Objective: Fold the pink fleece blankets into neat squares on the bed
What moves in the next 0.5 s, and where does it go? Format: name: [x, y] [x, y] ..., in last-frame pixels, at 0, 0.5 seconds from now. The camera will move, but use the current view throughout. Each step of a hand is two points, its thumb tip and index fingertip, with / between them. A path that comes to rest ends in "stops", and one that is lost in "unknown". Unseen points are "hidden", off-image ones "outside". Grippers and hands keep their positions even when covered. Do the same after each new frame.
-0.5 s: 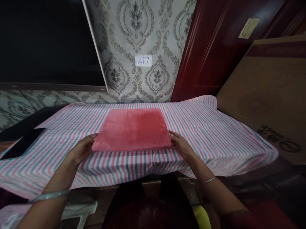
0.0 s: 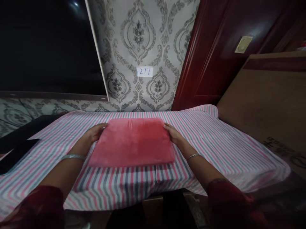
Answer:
left hand: [112, 126]/[111, 124] [117, 118]/[116, 114]
right hand: [162, 126]/[162, 122] [156, 118]/[159, 116]

